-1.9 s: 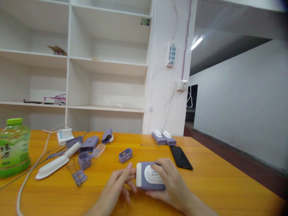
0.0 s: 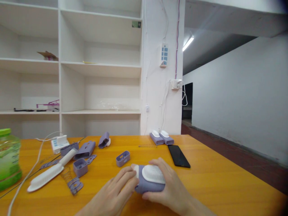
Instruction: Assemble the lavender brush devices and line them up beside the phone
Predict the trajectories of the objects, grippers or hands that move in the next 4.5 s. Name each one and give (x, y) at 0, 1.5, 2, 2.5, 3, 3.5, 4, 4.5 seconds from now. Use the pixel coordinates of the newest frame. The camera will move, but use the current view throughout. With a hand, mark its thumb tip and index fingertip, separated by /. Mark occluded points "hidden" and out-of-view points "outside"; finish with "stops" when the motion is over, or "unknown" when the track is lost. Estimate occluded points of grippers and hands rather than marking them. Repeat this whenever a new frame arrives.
lavender brush body with white oval pad: (150, 179) (147, 182) (150, 181) (150, 181) (150, 181) (150, 181) (148, 179) (147, 170)
translucent plastic cover: (134, 171) (132, 178) (134, 181) (134, 181) (134, 181) (134, 181) (134, 184) (137, 178)
metal coil spring: (148, 146) (148, 146) (148, 146) (148, 151) (156, 155) (157, 168) (151, 180) (160, 182)
flat lavender slotted plate: (91, 160) (91, 160) (91, 160) (91, 160) (96, 159) (100, 158) (136, 171) (146, 203)
left hand: (128, 188)/(138, 181) (143, 205)/(148, 201) (119, 163)/(118, 156) (92, 152)/(91, 152) (92, 158)/(93, 157) (96, 157)/(101, 156) (130, 176)/(135, 173) (135, 199)/(145, 203)
right hand: (147, 198)/(149, 166) (142, 200)/(143, 166) (153, 149)/(149, 149) (151, 153)/(152, 151) (167, 152)/(163, 148) (171, 156)/(166, 153) (150, 180)/(147, 189) (152, 186)/(147, 176)

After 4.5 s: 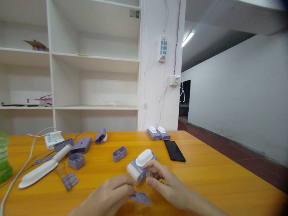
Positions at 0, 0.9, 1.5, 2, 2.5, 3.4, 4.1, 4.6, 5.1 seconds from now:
metal coil spring: (155, 176) (142, 191) (146, 190) (149, 193) (146, 187) (149, 191) (151, 188) (150, 189) (147, 188)
flat lavender slotted plate: (141, 197) (134, 190) (139, 184) (140, 186) (136, 182) (138, 185) (137, 185) (137, 186) (135, 181)
left hand: (130, 193)/(140, 197) (136, 179)/(139, 183) (139, 185)/(136, 177) (139, 190)/(139, 180) (137, 182)/(137, 172) (139, 187)/(140, 178) (137, 182)/(139, 176) (137, 185)/(141, 180) (135, 183)/(138, 176)
right hand: (147, 180)/(142, 171) (139, 200)/(134, 184) (142, 196)/(140, 189) (141, 200)/(143, 194) (140, 197)/(137, 182) (142, 193)/(143, 193) (141, 191)/(142, 189) (142, 190)/(142, 189) (143, 189)/(136, 178)

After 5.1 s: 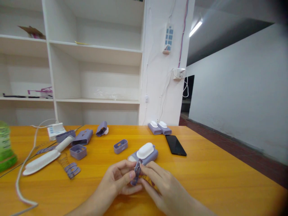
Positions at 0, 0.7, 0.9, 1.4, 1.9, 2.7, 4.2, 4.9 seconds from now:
metal coil spring: (148, 181) (147, 184) (148, 184) (149, 185) (152, 189) (157, 191) (141, 205) (148, 207)
flat lavender slotted plate: (136, 173) (137, 178) (138, 176) (137, 177) (137, 177) (134, 177) (133, 181) (133, 183)
left hand: (136, 175)/(140, 168) (138, 177)/(140, 174) (137, 177)/(140, 174) (138, 179)/(138, 177) (138, 180)/(138, 178) (137, 171)/(130, 173) (138, 174)/(130, 177) (138, 175)/(129, 177)
right hand: (145, 181)/(137, 171) (144, 185)/(137, 176) (144, 186)/(136, 176) (142, 187)/(137, 178) (142, 189)/(138, 182) (147, 171)/(142, 172) (139, 192)/(134, 180) (138, 193)/(133, 184)

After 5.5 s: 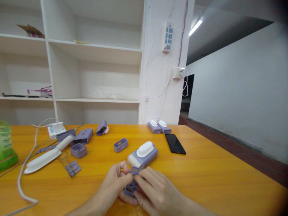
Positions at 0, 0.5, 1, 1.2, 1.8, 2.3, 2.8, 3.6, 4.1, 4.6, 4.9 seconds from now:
metal coil spring: (140, 205) (141, 204) (145, 202) (149, 201) (152, 182) (142, 162) (146, 171) (151, 170) (152, 173) (149, 172) (144, 185)
flat lavender slotted plate: (132, 181) (132, 180) (132, 179) (135, 179) (136, 179) (138, 184) (148, 200) (150, 189) (150, 189) (149, 191) (147, 197)
lavender oval end cap with hole: (121, 145) (121, 145) (121, 145) (121, 145) (121, 145) (121, 145) (121, 145) (132, 138) (165, 152) (150, 136) (144, 143)
left hand: (140, 173)/(130, 173) (139, 172)/(129, 174) (139, 173)/(128, 173) (139, 173)/(132, 173) (136, 174)/(135, 169) (139, 172)/(138, 170) (133, 166)/(130, 172) (123, 142)/(128, 133) (148, 150)/(165, 144) (158, 157)/(158, 159) (155, 151)/(158, 155)
right hand: (138, 192)/(133, 182) (141, 191)/(133, 178) (141, 191)/(133, 178) (141, 188)/(135, 177) (141, 182)/(138, 171) (139, 182)/(140, 177) (138, 183)/(147, 184) (156, 164)/(151, 151) (175, 154)/(161, 136) (154, 135)/(151, 133) (151, 137)/(145, 140)

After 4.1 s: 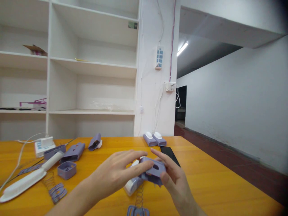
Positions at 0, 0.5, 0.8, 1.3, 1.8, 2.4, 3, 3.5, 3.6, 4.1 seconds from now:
metal coil spring: (140, 194) (138, 193) (133, 209) (132, 212) (128, 215) (123, 212) (127, 201) (127, 198) (127, 198) (128, 194)
flat lavender slotted plate: (138, 212) (137, 215) outside outside outside outside outside outside outside (120, 212)
lavender oval end cap with hole: (153, 170) (139, 153) (134, 161) (136, 165) (136, 168) (132, 171) (135, 169) (135, 171) (135, 170) (140, 168)
left hand: (138, 168)/(153, 161) (148, 175)/(149, 178) (145, 169)/(149, 173) (145, 170)/(145, 180) (143, 171)/(143, 187) (140, 172)/(141, 182) (140, 175)/(142, 186) (138, 174)/(141, 189) (139, 173)/(141, 188) (142, 172)/(144, 186)
right hand: (162, 172)/(151, 152) (143, 153)/(142, 149) (141, 154)/(136, 156) (141, 155)/(138, 163) (140, 157)/(138, 169) (136, 162)/(137, 176) (139, 163)/(135, 164) (137, 169)/(133, 165) (138, 169)/(134, 165) (139, 168)/(139, 151)

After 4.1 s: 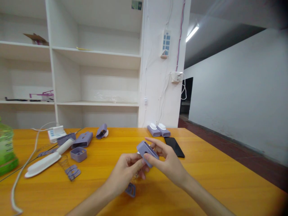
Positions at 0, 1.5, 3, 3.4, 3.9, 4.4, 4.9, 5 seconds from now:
lavender brush body with white oval pad: (140, 155) (133, 157) (136, 158) (137, 162) (135, 164) (130, 165) (135, 168) (136, 165)
metal coil spring: (136, 176) (157, 149) (152, 155) (149, 161) hidden hidden hidden hidden
flat lavender slotted plate: (130, 190) (148, 153) hidden hidden hidden hidden hidden hidden
lavender oval end cap with hole: (148, 154) (169, 145) (160, 155) (155, 161) (151, 157) (147, 164) (153, 158) (154, 161)
left hand: (149, 158)/(151, 170) (133, 167)/(130, 149) (135, 167)/(132, 151) (137, 174)/(140, 147) (135, 176)/(140, 161) (133, 173)/(139, 156) (130, 176)/(138, 165) (129, 176)/(137, 164)
right hand: (146, 154)/(146, 139) (170, 140)/(166, 138) (163, 147)/(159, 149) (157, 150)/(155, 154) (152, 181)/(149, 151) (142, 185)/(140, 152) (147, 177)/(146, 147) (148, 181)/(146, 148)

